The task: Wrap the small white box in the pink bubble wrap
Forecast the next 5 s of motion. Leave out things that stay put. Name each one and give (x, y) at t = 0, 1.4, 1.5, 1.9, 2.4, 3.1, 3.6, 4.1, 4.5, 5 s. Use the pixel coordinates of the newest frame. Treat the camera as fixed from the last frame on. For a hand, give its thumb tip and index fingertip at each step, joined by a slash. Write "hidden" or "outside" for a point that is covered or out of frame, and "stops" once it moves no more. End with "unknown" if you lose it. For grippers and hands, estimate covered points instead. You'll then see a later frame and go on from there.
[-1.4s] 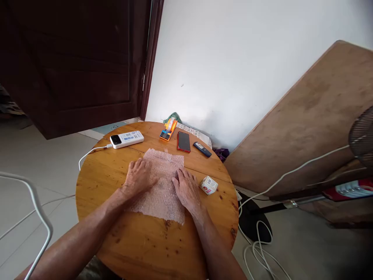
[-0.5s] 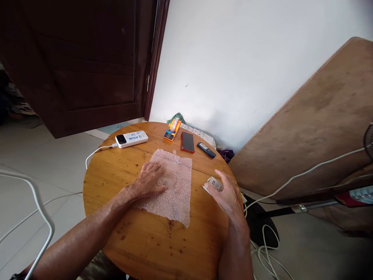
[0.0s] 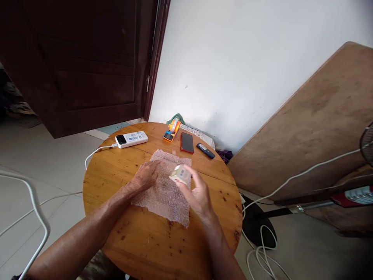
small white box: (181, 176) (171, 182) (171, 182) (171, 182) (171, 182) (171, 182) hidden hidden hidden hidden
pink bubble wrap sheet: (167, 187) (167, 187) (170, 176) (174, 172) stops
left hand: (156, 171)/(162, 161) (155, 171)/(161, 167) (163, 172)/(164, 167) (165, 185)/(164, 175) (166, 177)/(165, 179) (166, 178)/(166, 178) (168, 177)/(167, 178) (160, 172)/(160, 169) (155, 170)/(149, 167) (154, 173)/(153, 172)
right hand: (179, 181)/(182, 166) (171, 212)/(171, 211) (176, 205)/(173, 210) (179, 180)/(176, 183) (178, 179)/(179, 183) (188, 174)/(188, 177) (170, 185)/(169, 183) (169, 185)/(167, 179) (171, 185)/(164, 178) (175, 187)/(165, 181)

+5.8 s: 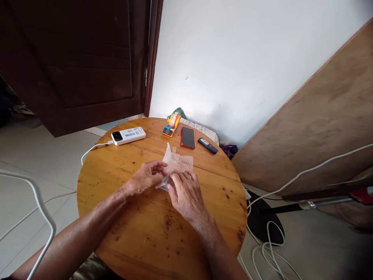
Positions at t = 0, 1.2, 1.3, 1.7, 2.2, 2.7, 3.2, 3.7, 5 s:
left hand: (164, 178)/(167, 167) (170, 180)/(173, 183) (170, 180)/(173, 183) (169, 181)/(173, 184) (169, 182)/(175, 185) (169, 181)/(176, 180) (166, 181)/(177, 167) (170, 177)/(168, 177) (168, 182)/(174, 161)
right hand: (172, 184)/(168, 182) (184, 181)/(190, 171) (182, 181)/(188, 168) (187, 181)/(196, 172) (181, 179)/(189, 165) (176, 173)/(180, 163) (172, 179)/(174, 165) (171, 186)/(171, 165) (183, 166)/(181, 160)

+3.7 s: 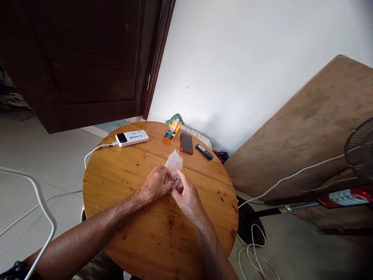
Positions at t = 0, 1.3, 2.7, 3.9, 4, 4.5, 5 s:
left hand: (172, 180)/(170, 180) (171, 185)/(176, 165) (170, 184)/(177, 164) (170, 186)/(178, 175) (170, 185)/(178, 175) (170, 186)/(177, 174) (169, 186)/(176, 177)
right hand: (174, 188)/(173, 169) (184, 170)/(182, 164) (183, 156)/(182, 152) (180, 161)/(180, 158) (180, 161)/(179, 158) (180, 158)/(181, 161) (181, 158)/(182, 161)

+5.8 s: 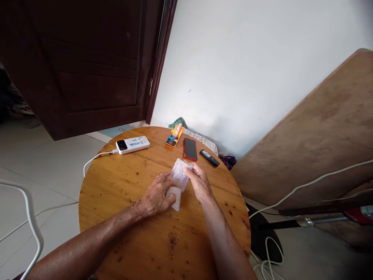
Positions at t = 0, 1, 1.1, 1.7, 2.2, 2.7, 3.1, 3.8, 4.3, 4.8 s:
pink bubble wrap sheet: (178, 183) (178, 186) (177, 186) (175, 191) (175, 191) (174, 195) (173, 196) (170, 202) stops
left hand: (171, 196)/(178, 187) (171, 195)/(172, 185) (171, 194)/(170, 182) (171, 193)/(174, 182) (173, 193)/(174, 186) (179, 195)/(173, 191) (177, 197)/(172, 192) (178, 201)/(173, 192) (174, 201)/(174, 193) (171, 207)/(176, 194)
right hand: (183, 167)/(185, 170) (185, 178)/(183, 176) (185, 179)/(184, 178) (178, 188)/(177, 188) (182, 188)/(181, 186) (178, 196)/(178, 198) (180, 199)/(177, 200) (177, 205)/(174, 206) stops

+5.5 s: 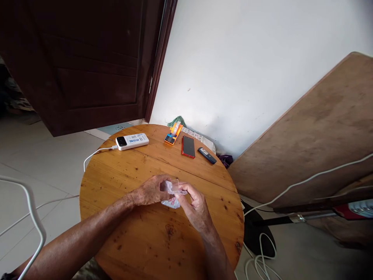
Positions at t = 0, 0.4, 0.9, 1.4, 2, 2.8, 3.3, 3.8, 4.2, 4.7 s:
left hand: (172, 197)/(172, 191) (170, 192)/(168, 189) (168, 188)/(166, 186) (177, 195)/(177, 194) (177, 197)/(181, 188) (173, 197)/(174, 193) (173, 199)/(172, 196) (172, 196)/(171, 194) stops
right hand: (177, 192)/(175, 191) (179, 191)/(175, 190) (170, 200)/(171, 185) (175, 193)/(177, 190) (179, 189)/(177, 187) (177, 188)/(176, 194) (180, 186)/(179, 195) stops

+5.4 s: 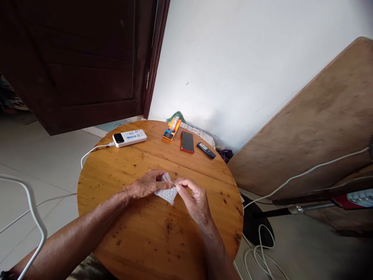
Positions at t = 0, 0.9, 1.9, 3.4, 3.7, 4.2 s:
right hand: (178, 185)/(176, 189) (178, 184)/(174, 186) (176, 187)/(169, 188) (172, 192)/(167, 195) stops

